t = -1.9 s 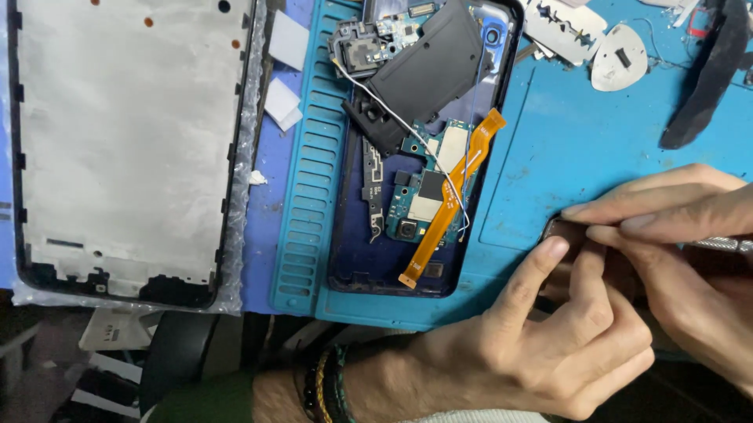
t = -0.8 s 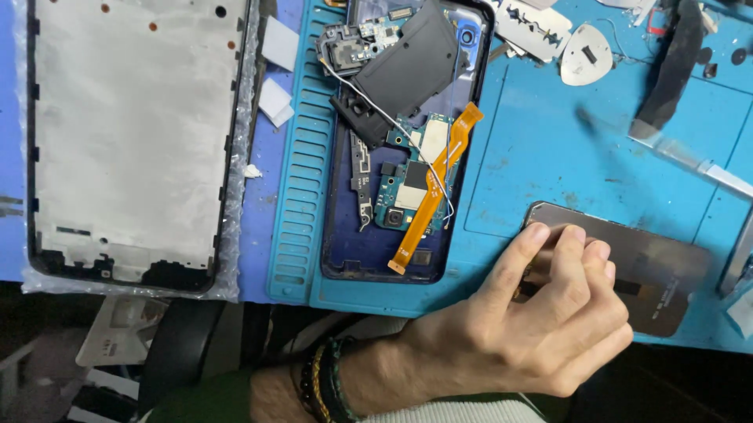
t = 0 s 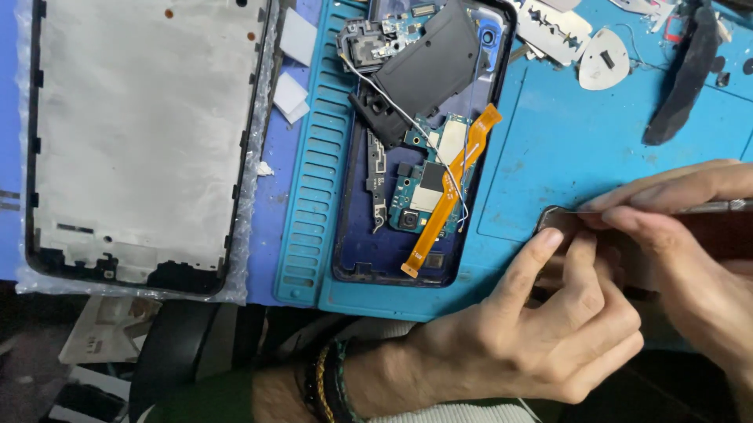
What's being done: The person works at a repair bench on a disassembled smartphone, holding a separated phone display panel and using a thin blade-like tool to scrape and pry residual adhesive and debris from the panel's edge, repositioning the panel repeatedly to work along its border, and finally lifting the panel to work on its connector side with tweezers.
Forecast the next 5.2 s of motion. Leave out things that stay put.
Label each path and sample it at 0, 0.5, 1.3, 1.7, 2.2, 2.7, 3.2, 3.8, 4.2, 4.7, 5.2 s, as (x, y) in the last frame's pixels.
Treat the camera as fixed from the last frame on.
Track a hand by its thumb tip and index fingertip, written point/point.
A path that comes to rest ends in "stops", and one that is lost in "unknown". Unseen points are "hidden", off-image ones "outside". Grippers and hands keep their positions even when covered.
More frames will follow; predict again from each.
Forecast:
phone display panel: (624, 270) (620, 270) (620, 269) (615, 265) (619, 264) (634, 268) (652, 279) (704, 359) (725, 323) (647, 373) (602, 362)
thin metal scraping tool: (706, 207) (691, 207) (692, 212) (686, 207) (692, 204) (745, 202) outside outside outside outside outside
left hand: (612, 279)/(604, 282) (616, 283)/(604, 282) (617, 281)/(611, 279) (614, 278)/(607, 275) (616, 275)/(615, 271) (614, 251)/(613, 265) (636, 313)/(661, 233) (683, 370)/outside (689, 419)/outside (648, 372)/(708, 362) (619, 335)/(677, 327)
right hand: (629, 209)/(627, 218) (605, 208)/(608, 219) (603, 205)/(628, 196) (592, 205)/(595, 204) (596, 200)/(611, 197) outside/(702, 192) outside (738, 324)/(746, 278) outside outside/(719, 327) outside/(750, 259)

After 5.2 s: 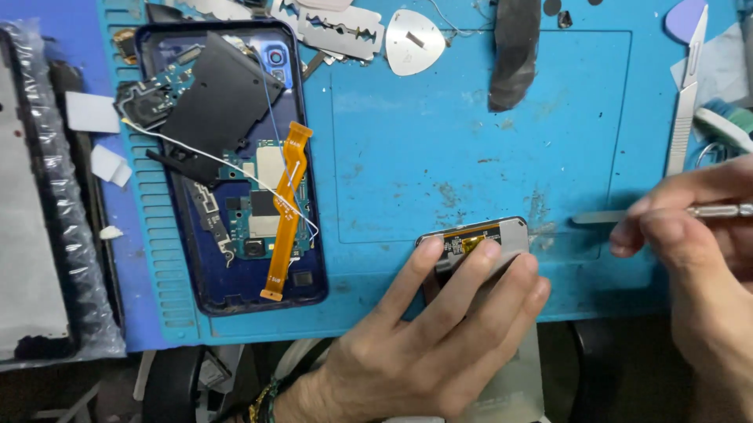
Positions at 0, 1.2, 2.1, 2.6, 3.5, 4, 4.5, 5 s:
thin metal scraping tool: (700, 211) (655, 255) (655, 248) (649, 243) (654, 238) (659, 229) stops
right hand: (668, 215)/(667, 199) (579, 238)/(600, 241) (581, 236)/(612, 232) (576, 232)/(613, 224) (571, 228)/(608, 218) (583, 219)/(608, 219) (576, 218)/(610, 213) (581, 217)/(622, 212)

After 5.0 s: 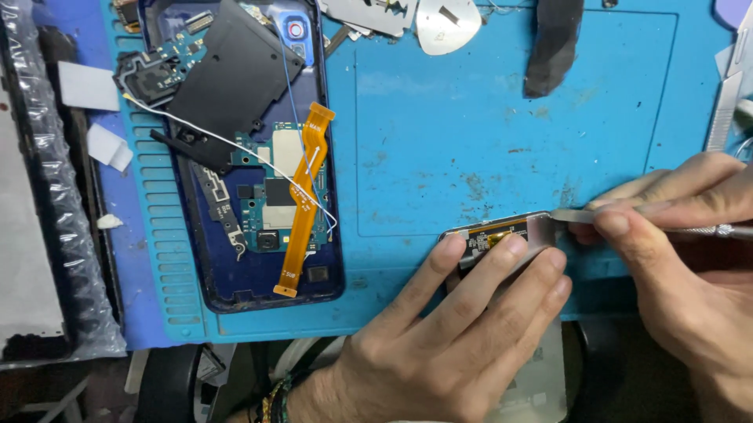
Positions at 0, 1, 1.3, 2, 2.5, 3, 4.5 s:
left hand: (534, 311)/(566, 286) (535, 311)/(567, 287) (535, 313)/(563, 287) (536, 307)/(562, 284) (536, 305)/(562, 288) (540, 306)/(562, 284) (525, 327)/(560, 296)
right hand: (607, 215)/(656, 212) (610, 215)/(646, 220) (602, 211)/(643, 213) (603, 216)/(643, 216) (604, 217)/(642, 214) (603, 216)/(639, 217) (607, 211)/(636, 216)

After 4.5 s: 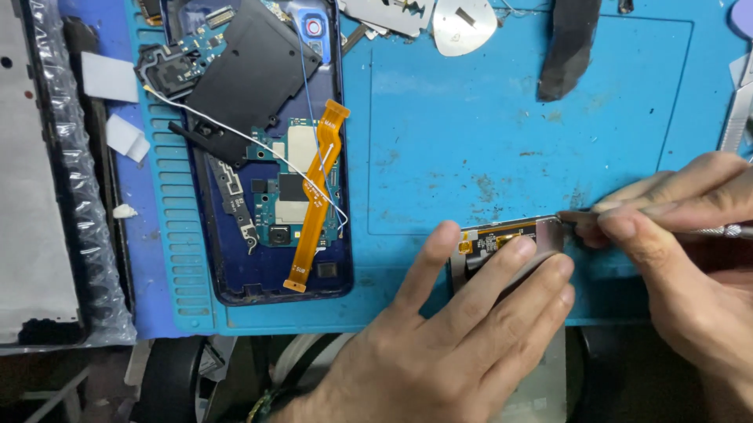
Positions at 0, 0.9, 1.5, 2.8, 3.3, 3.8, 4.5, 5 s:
phone display panel: (508, 343) (477, 333) (475, 344) (480, 344) (472, 342) (475, 340) (571, 368) outside
thin metal scraping tool: (702, 228) (680, 247) (676, 253) (678, 260) (669, 255) (670, 262) outside outside
left hand: (531, 325)/(568, 294) (495, 319)/(526, 294) (497, 328)/(529, 303) (493, 333)/(531, 301) (494, 331)/(528, 302) (491, 337)/(530, 306) (637, 387)/outside outside
right hand: (614, 214)/(643, 220) (607, 239)/(639, 232) (597, 236)/(643, 240) (587, 240)/(637, 241) (574, 238)/(602, 239) (578, 236)/(622, 232) outside/(681, 241) (752, 342)/(717, 340)

